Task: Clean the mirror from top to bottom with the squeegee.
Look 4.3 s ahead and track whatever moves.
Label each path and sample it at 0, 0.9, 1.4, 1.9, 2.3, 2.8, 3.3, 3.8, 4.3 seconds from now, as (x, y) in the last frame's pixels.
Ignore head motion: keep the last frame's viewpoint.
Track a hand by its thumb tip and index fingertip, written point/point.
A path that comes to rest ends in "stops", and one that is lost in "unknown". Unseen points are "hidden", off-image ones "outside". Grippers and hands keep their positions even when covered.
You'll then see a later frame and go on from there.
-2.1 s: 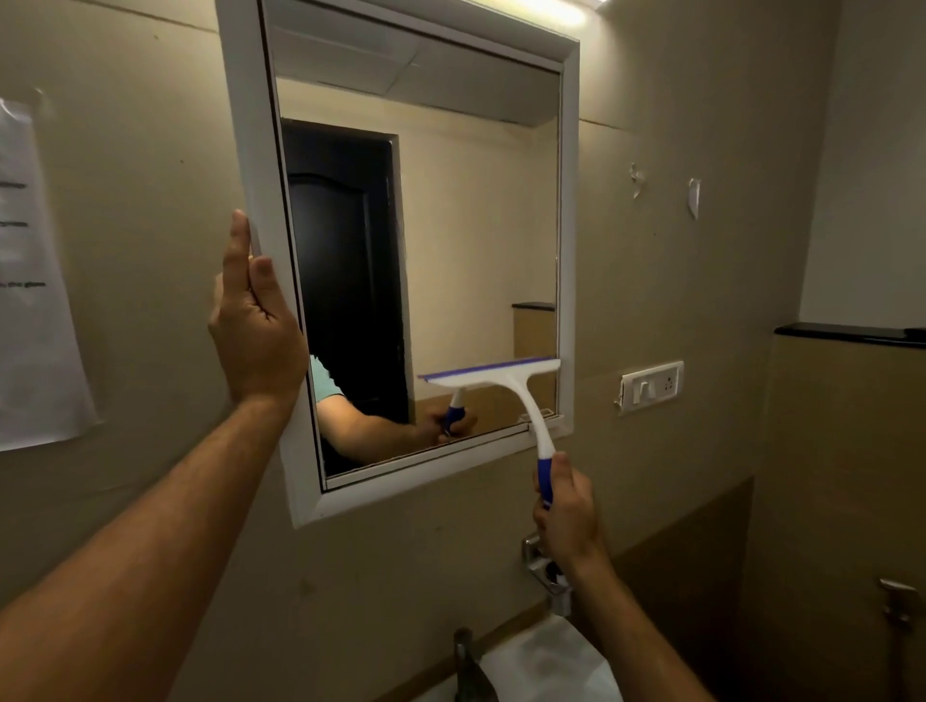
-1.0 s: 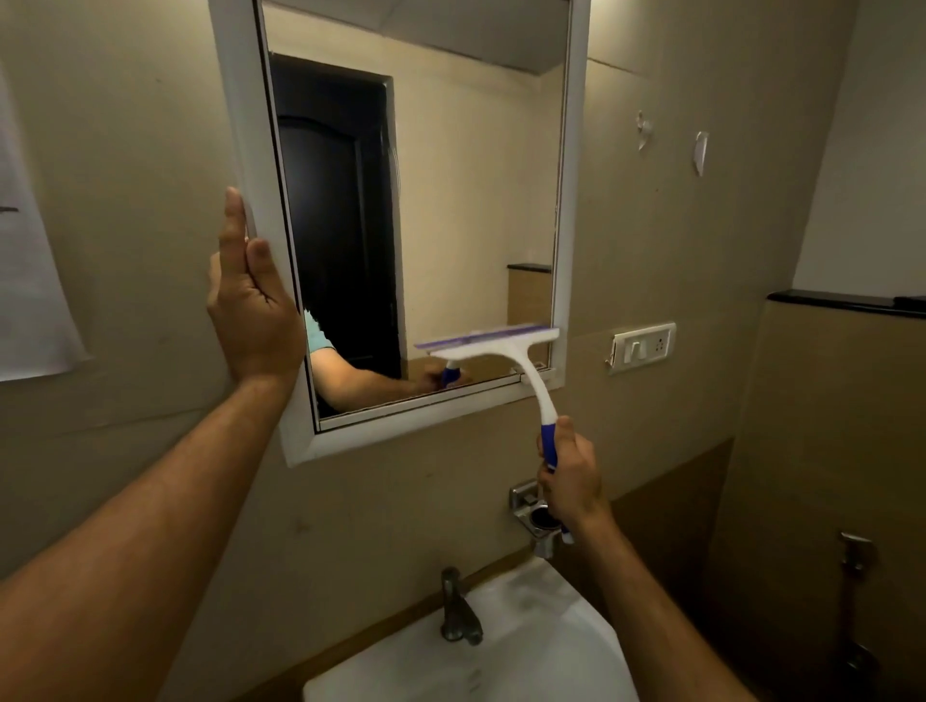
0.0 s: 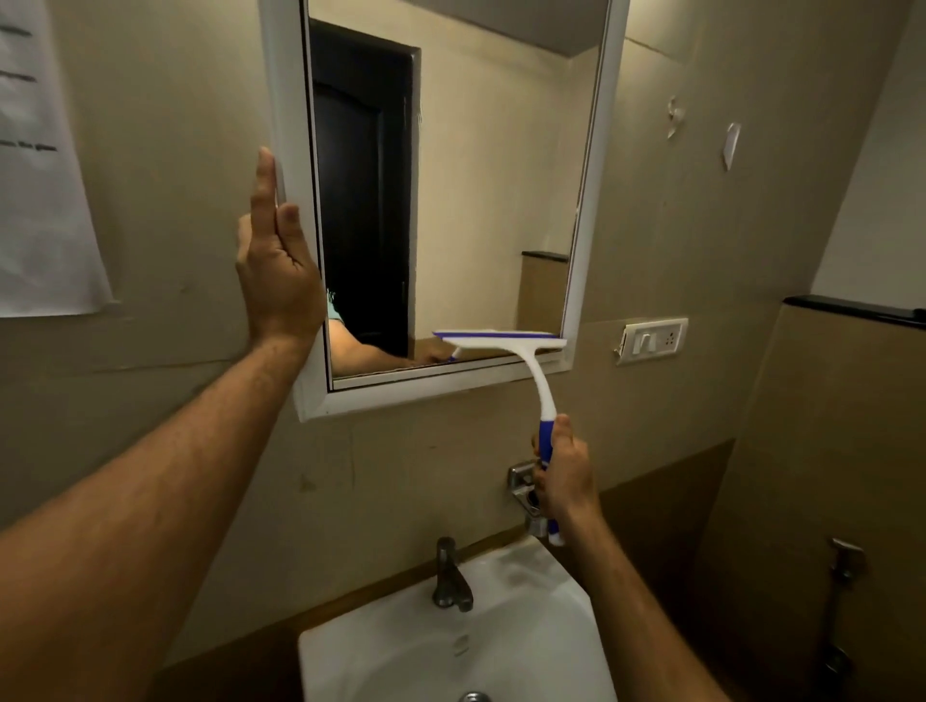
white and blue squeegee: (544, 388) (503, 369) (463, 400) (474, 412) (462, 417) (454, 384) (449, 371) (454, 373) (478, 374)
left hand: (284, 208)/(259, 164) (284, 216)/(263, 177) (276, 211)/(241, 154) (284, 228)/(265, 194) (280, 230)/(263, 193) stops
right hand: (564, 412)/(531, 442) (512, 413)/(497, 413) (472, 450)/(463, 438) (485, 460)/(476, 445) (474, 467)/(471, 448) (462, 436)/(459, 417) (457, 422)/(453, 406) (462, 427)/(462, 408) (490, 420)/(484, 406)

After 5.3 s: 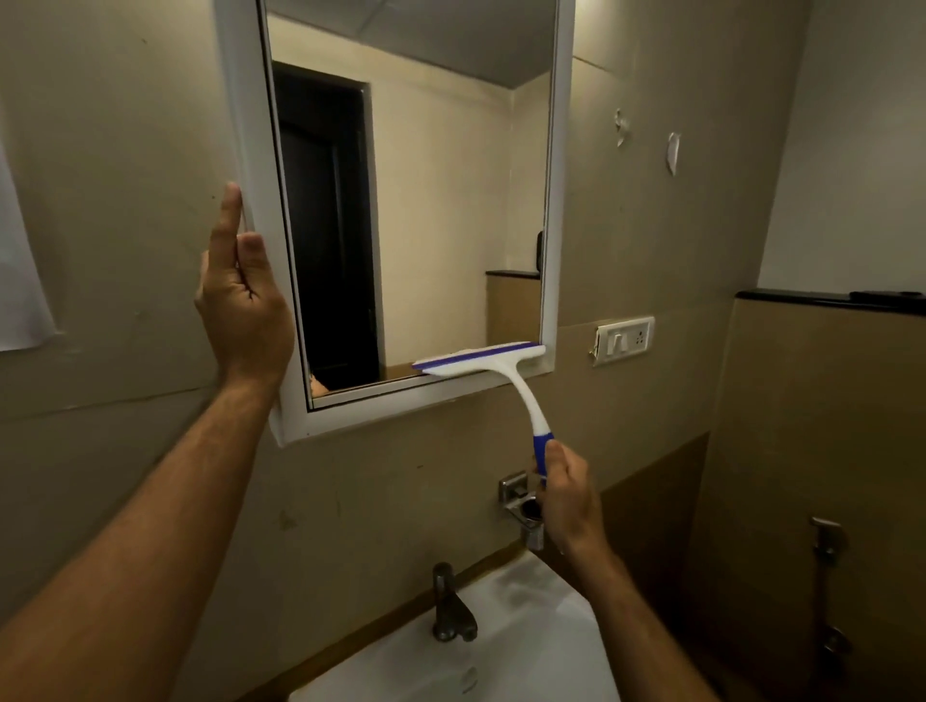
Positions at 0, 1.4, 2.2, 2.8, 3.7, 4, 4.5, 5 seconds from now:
white and blue squeegee: (531, 404) (537, 103) (554, 53) (548, 93) (518, 38) (490, 17) outside outside
left hand: (244, 237)/(224, 197) (213, 11)/outside (457, 160)/(457, 180) (472, 182)/(469, 201) (195, 36)/outside (243, 48)/outside (241, 45)/outside (242, 43)/outside
right hand: (549, 437)/(532, 463) (554, 144)/(517, 179) (573, 96)/(540, 134) (565, 129)/(531, 170) (531, 80)/(496, 123) (508, 67)/(466, 114) (428, 30)/(393, 79) (429, 11)/(392, 66)

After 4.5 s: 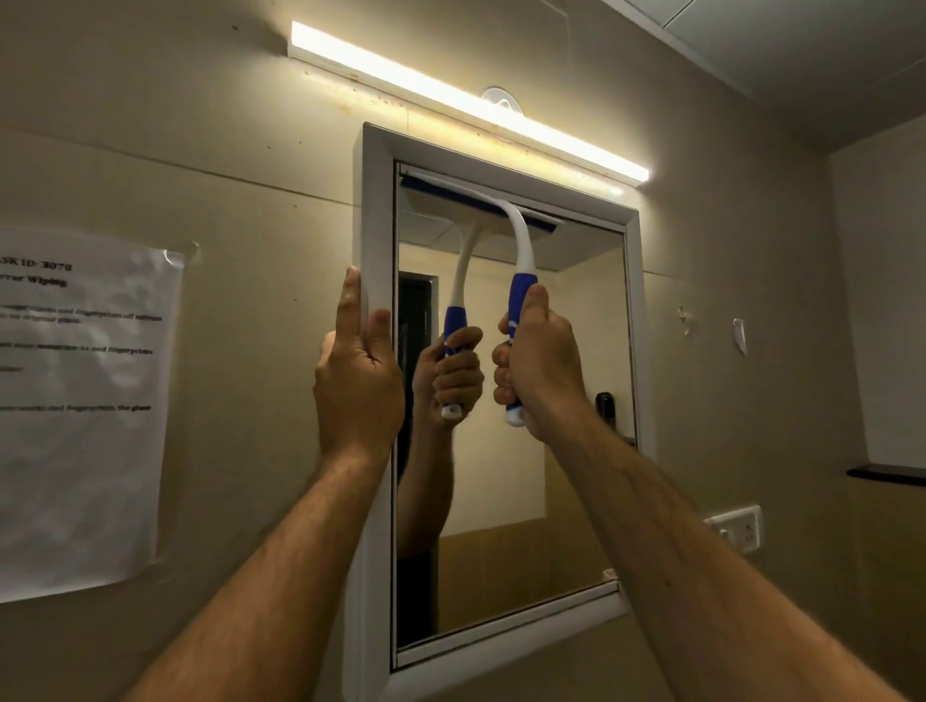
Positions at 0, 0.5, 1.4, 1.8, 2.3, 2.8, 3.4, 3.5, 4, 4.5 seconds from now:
white and blue squeegee: (524, 252) (521, 243) (526, 309) (534, 316) (533, 395) (531, 453) (534, 520) (534, 527) (538, 568) (543, 609)
left hand: (381, 314)/(347, 267) (382, 313)/(348, 265) (379, 312)/(348, 268) (365, 319)/(352, 275) (357, 339)/(348, 295) (360, 396)/(350, 352) (359, 400)/(351, 353) (356, 402)/(349, 356) (358, 433)/(350, 383) (352, 439)/(344, 393)
right hand: (534, 290)/(499, 323) (536, 279)/(500, 316) (547, 345)/(515, 379) (554, 354)/(519, 390) (551, 439)/(514, 468) (550, 507)/(511, 538) (555, 591)/(512, 587) (556, 596)/(519, 570) (562, 637)/(529, 611) (571, 680)/(526, 674)

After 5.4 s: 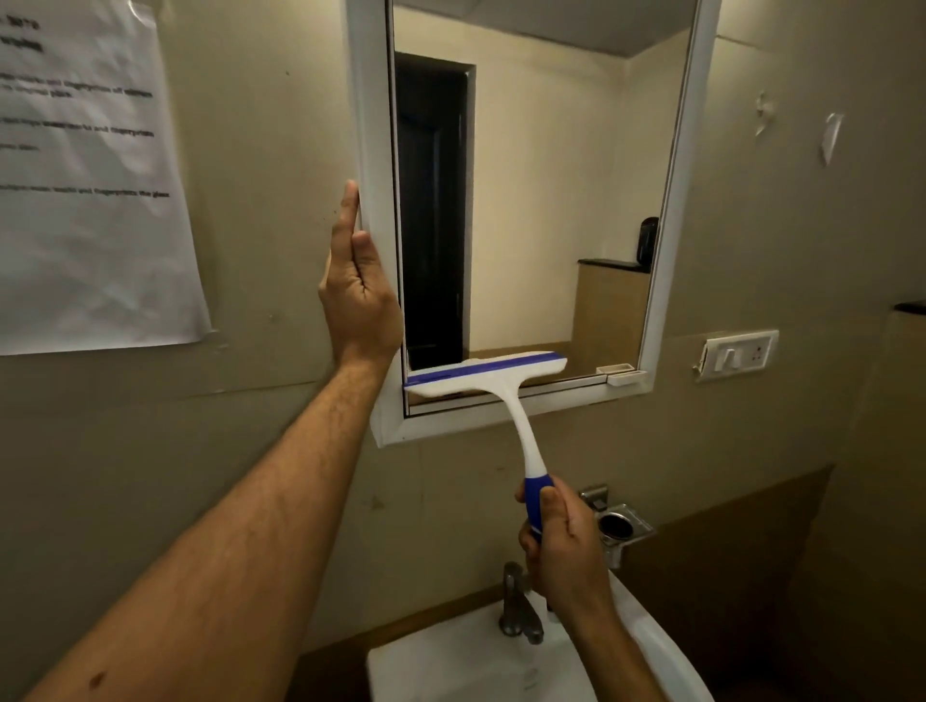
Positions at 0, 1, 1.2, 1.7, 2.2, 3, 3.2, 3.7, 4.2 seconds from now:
white and blue squeegee: (525, 434) (525, 448) (542, 402) (564, 378) (608, 342) (634, 360) (638, 368) (640, 344) (638, 313)
left hand: (359, 230)/(343, 188) (364, 230)/(348, 188) (361, 238)/(345, 197) (364, 240)/(349, 198) (371, 239)/(356, 197) (374, 239)/(361, 195) (372, 240)/(362, 196) (368, 237)/(358, 196) (366, 235)/(349, 191)
right hand: (539, 487)/(513, 493) (541, 502)/(517, 504) (555, 456)/(530, 454) (582, 428)/(552, 431) (628, 385)/(591, 393) (654, 400)/(626, 414) (658, 412)/(628, 426) (663, 381)/(632, 394) (657, 347)/(624, 365)

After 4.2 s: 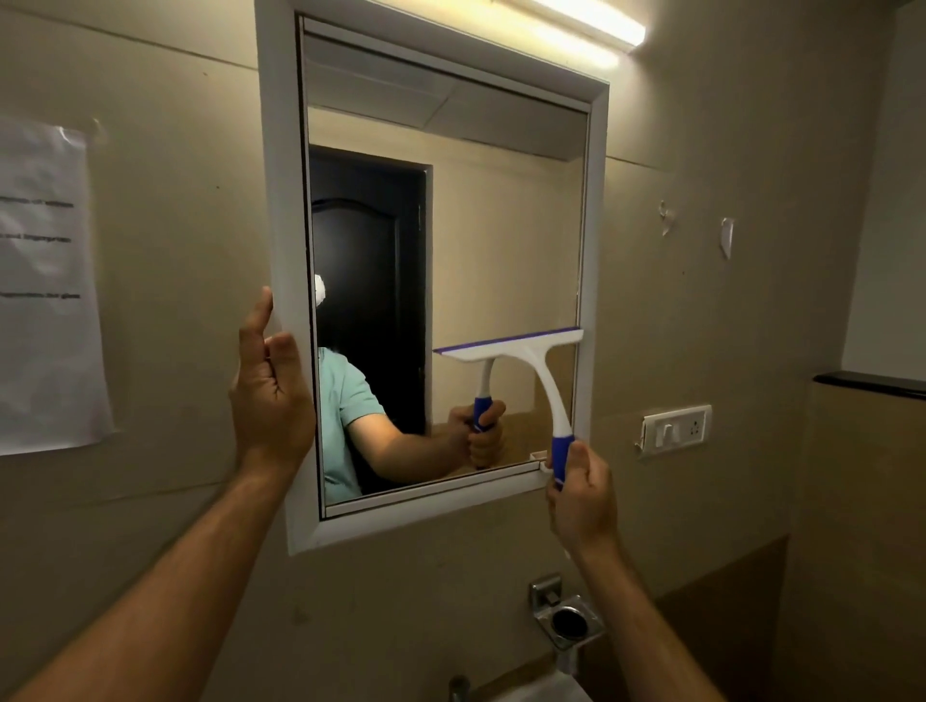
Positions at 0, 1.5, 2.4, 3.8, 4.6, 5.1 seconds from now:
white and blue squeegee: (556, 402) (566, 177) (574, 180) (560, 347) (563, 368) (564, 385)
left hand: (277, 336)/(263, 294) (284, 238)/(258, 197) (284, 239)/(261, 199) (284, 240)/(256, 199) (283, 240)/(257, 202) (281, 244)/(255, 206)
right hand: (573, 437)/(548, 455) (590, 203)/(553, 234) (592, 215)/(556, 244) (579, 383)/(549, 408) (584, 404)/(552, 428) (585, 420)/(556, 444)

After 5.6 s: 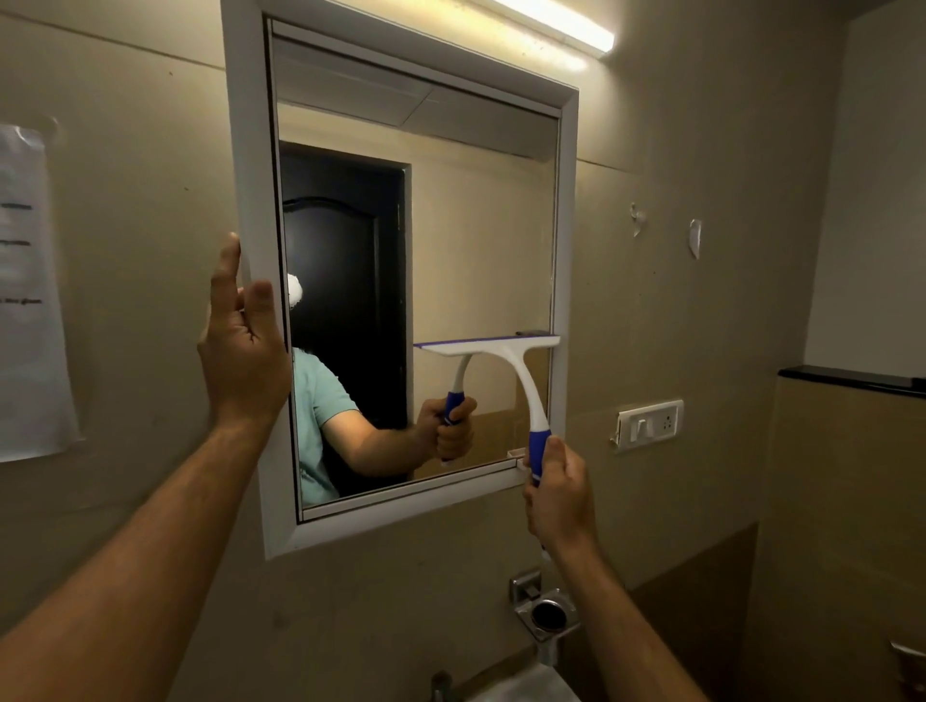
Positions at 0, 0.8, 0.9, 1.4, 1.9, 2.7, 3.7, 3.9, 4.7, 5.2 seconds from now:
white and blue squeegee: (534, 398) (529, 431) (527, 469) (534, 468) (535, 468) (471, 537) (417, 501) (421, 552) (490, 514) (479, 525)
left hand: (253, 279)/(223, 236) (259, 378)/(234, 331) (258, 382)/(233, 336) (259, 383)/(235, 337) (256, 384)/(235, 339) (252, 390)/(234, 346) (255, 408)/(237, 364) (256, 412)/(238, 370) stops
right hand: (551, 436)/(525, 452) (549, 473)/(520, 489) (546, 510)/(520, 531) (555, 506)/(528, 531) (557, 507)/(530, 531) (490, 583)/(470, 615) (432, 556)/(413, 580) (439, 604)/(421, 635) (511, 562)/(487, 584) (496, 574)/(473, 597)

